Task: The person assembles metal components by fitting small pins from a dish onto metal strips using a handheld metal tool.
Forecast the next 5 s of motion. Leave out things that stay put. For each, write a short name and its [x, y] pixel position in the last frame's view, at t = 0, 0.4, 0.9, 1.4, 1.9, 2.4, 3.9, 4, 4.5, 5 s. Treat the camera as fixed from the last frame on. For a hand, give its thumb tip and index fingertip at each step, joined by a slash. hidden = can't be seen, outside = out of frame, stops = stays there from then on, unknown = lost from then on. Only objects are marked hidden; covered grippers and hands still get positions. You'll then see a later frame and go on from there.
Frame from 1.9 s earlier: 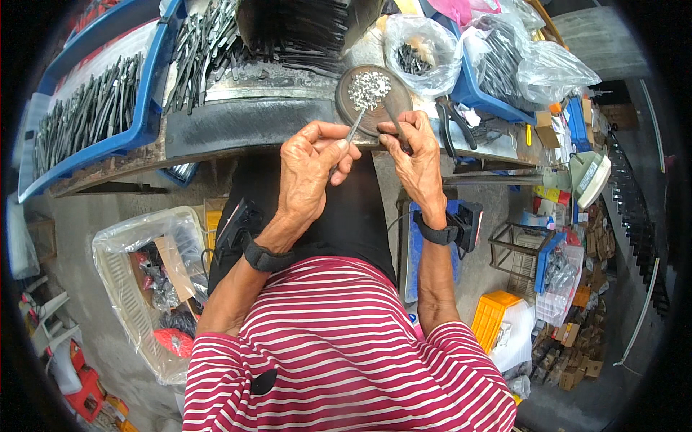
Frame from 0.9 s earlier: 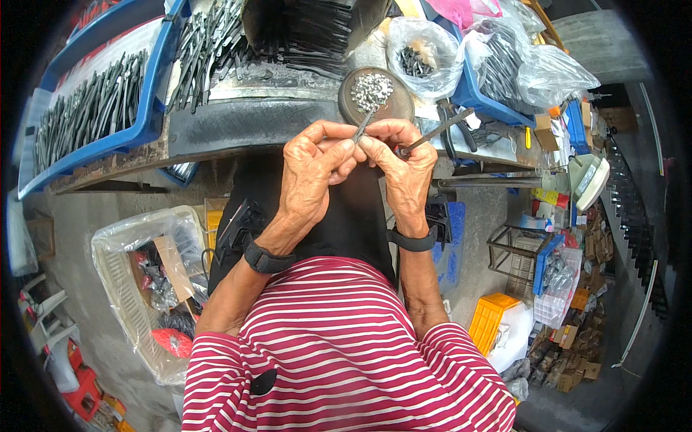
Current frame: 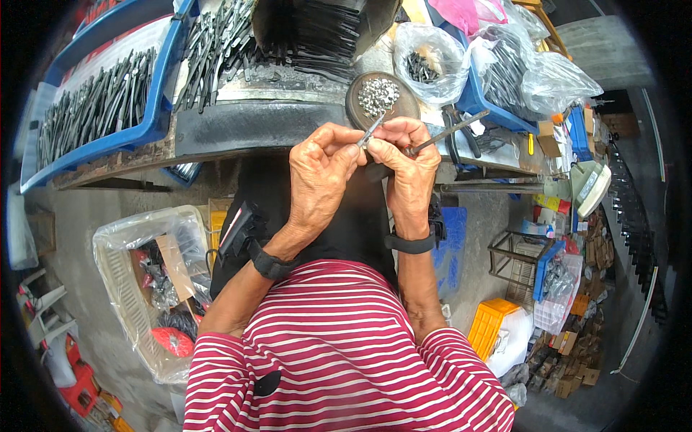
metal file tool with dark handle: [425, 144] [406, 165] [415, 146] [395, 153] [369, 146] [382, 147] [413, 162] [416, 163] [436, 156] [390, 137]
thin dark metal strip: [367, 136] [359, 134] [358, 134] [352, 132] [352, 133] hidden hidden hidden hidden hidden
left hand: [359, 148]/[364, 139] [352, 144]/[358, 134] [349, 142]/[352, 131] [349, 140]/[351, 131] [348, 142]/[349, 135] [216, 79]/[223, 56] [301, 80]/[315, 66] [301, 80]/[315, 67] [298, 80]/[309, 68] [291, 84]/[298, 74]
right hand: [372, 141]/[388, 126] [368, 134]/[380, 125] [377, 131]/[382, 119] [359, 134]/[360, 135] [357, 127]/[360, 138] [354, 133]/[349, 145] [384, 154]/[375, 161] [387, 154]/[378, 160] [411, 142]/[404, 147] [379, 140]/[394, 118]

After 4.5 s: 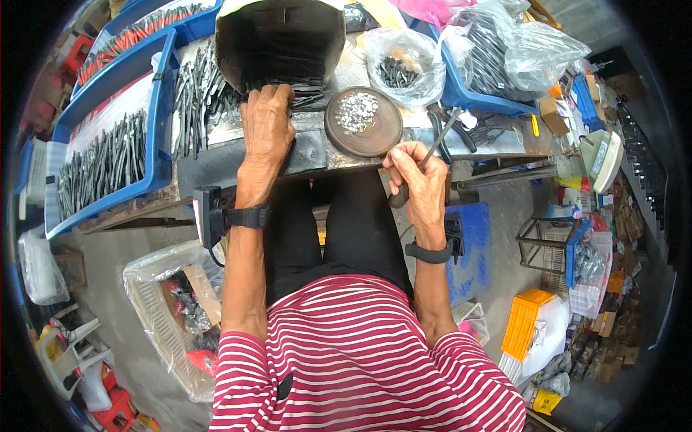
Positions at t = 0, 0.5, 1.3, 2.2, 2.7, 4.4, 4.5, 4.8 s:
metal file tool with dark handle: [425, 161] [376, 150] [385, 153] [379, 170] [381, 171] [407, 176] [407, 175] [402, 175]
thin dark metal strip: hidden [289, 111] [285, 133] [303, 171] [307, 172] [344, 193] stops
left hand: [282, 110]/[290, 97] [274, 116]/[278, 106] [263, 145]/[264, 134] [289, 175]/[291, 167] [289, 171]/[294, 164] [348, 184]/[349, 158] [349, 185]/[350, 160] [350, 188]/[350, 164]
right hand: [397, 151]/[391, 157] [366, 155]/[377, 130] [377, 158]/[385, 131] [376, 163]/[375, 141] [379, 163]/[378, 146] [364, 169]/[364, 172] stops

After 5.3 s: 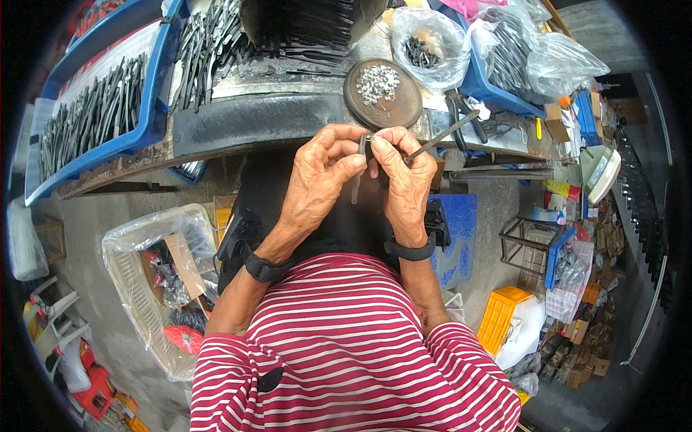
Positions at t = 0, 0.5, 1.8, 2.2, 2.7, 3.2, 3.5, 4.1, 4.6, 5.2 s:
metal file tool with dark handle: [417, 152] [414, 153] [403, 150] [405, 154] [417, 159] [429, 129] [438, 48] [422, 40] [427, 135] [430, 144]
thin dark metal strip: [359, 168] [360, 167] [362, 158] [356, 183] [369, 153] [374, 141] [360, 143] [346, 139] [359, 136] [367, 147]
left hand: [369, 159]/[365, 135] [364, 160]/[359, 133] [359, 163]/[353, 138] [360, 169]/[354, 146] [362, 161]/[365, 146] [360, 152]/[373, 139] [350, 153]/[359, 143] [341, 148]/[350, 140] [352, 143]/[355, 131] [354, 156]/[361, 147]
right hand: [377, 140]/[373, 141] [379, 141]/[373, 142] [375, 144]/[368, 144] [376, 152]/[368, 146] [381, 141]/[381, 144] [394, 123]/[390, 131] [426, 57]/[421, 57] [421, 54]/[425, 48] [385, 140]/[376, 133] [399, 132]/[382, 131]

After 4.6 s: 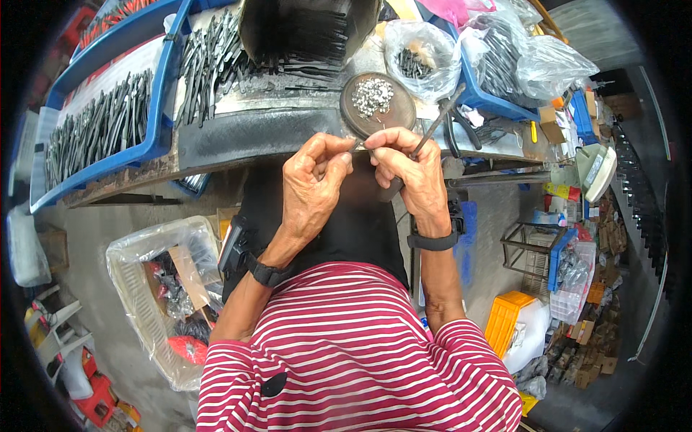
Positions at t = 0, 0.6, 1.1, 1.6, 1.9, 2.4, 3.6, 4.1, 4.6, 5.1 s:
metal file tool with dark handle: [419, 146] [423, 154] [425, 153] [428, 159] [427, 163] [423, 156] [483, 119] [506, 111] [541, 132] [462, 134]
thin dark metal strip: [355, 149] [363, 159] [368, 161] [373, 163] [370, 163] [367, 158] [372, 129] [376, 132] [377, 134] [369, 125]
left hand: [348, 156]/[351, 145] [351, 169]/[357, 160] [359, 173]/[362, 164] [359, 174]/[364, 167] [355, 174]/[362, 169] [351, 168]/[359, 162] [369, 134]/[363, 128] [371, 135]/[368, 133] [372, 136]/[372, 133] [363, 132]/[363, 122]
right hand: [380, 152]/[371, 145] [392, 143]/[376, 143] [395, 141]/[378, 143] [391, 146]/[378, 147] [388, 148]/[377, 149] [383, 143]/[371, 142] [467, 114]/[465, 96] [490, 101]/[497, 81] [536, 119]/[544, 103] [438, 127]/[443, 115]

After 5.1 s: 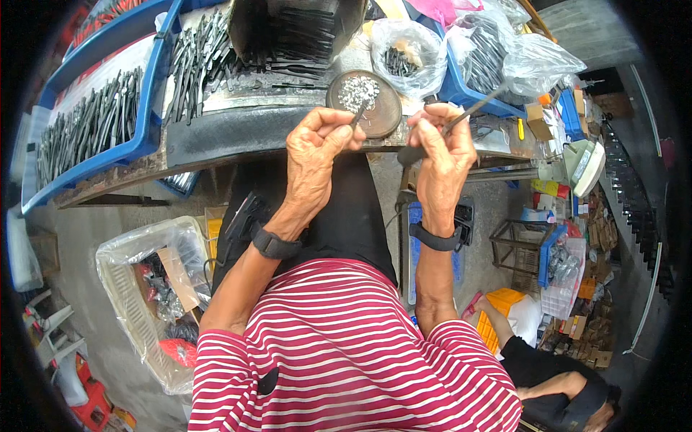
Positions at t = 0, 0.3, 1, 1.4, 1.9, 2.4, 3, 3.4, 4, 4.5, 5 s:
metal file tool with dark handle: [449, 127] [416, 120] [378, 125] [380, 138] [390, 128] [405, 134] [405, 153] [408, 154] [410, 131] [411, 122] [405, 119]
thin dark metal strip: [356, 120] [349, 129] [340, 136] [344, 138] [351, 140] [353, 138] [352, 138] [353, 140] [356, 128] [358, 121] [354, 114]
left hand: [349, 127]/[349, 117] [342, 139]/[343, 130] [332, 147]/[334, 138] unknown
right hand: [425, 121]/[429, 109] [397, 124]/[396, 112] [393, 130]/[378, 109] [393, 145]/[385, 123] [381, 142]/[380, 129] [374, 138]/[377, 138] [354, 147]/[365, 137] [356, 145]/[369, 134] [360, 130]/[374, 108] [362, 124]/[374, 101] [363, 114]/[369, 100]

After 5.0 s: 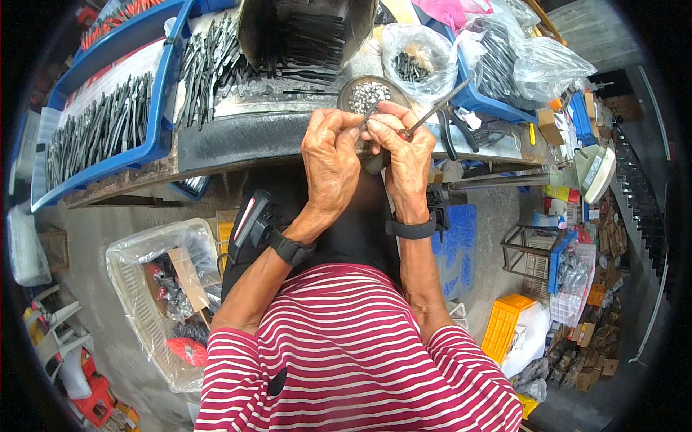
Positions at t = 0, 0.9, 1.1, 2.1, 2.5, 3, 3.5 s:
metal file tool with dark handle: [415, 126] [412, 131] [415, 134] [401, 138] [401, 142] [393, 138] [398, 131]
thin dark metal strip: [364, 121] [370, 118] [369, 121] [376, 135] [371, 130] [373, 133] hidden
left hand: [348, 127]/[357, 119] [360, 128]/[363, 119] [361, 132]/[367, 125] [369, 142]/[375, 135] [363, 141]/[368, 138] [363, 141]/[369, 131] [207, 97]/[208, 71]
right hand: [373, 121]/[379, 106] [381, 118]/[380, 111] [378, 123]/[378, 113] [385, 122]/[377, 142] [375, 128]/[376, 135] [380, 120]/[379, 132] [372, 125]/[366, 136]

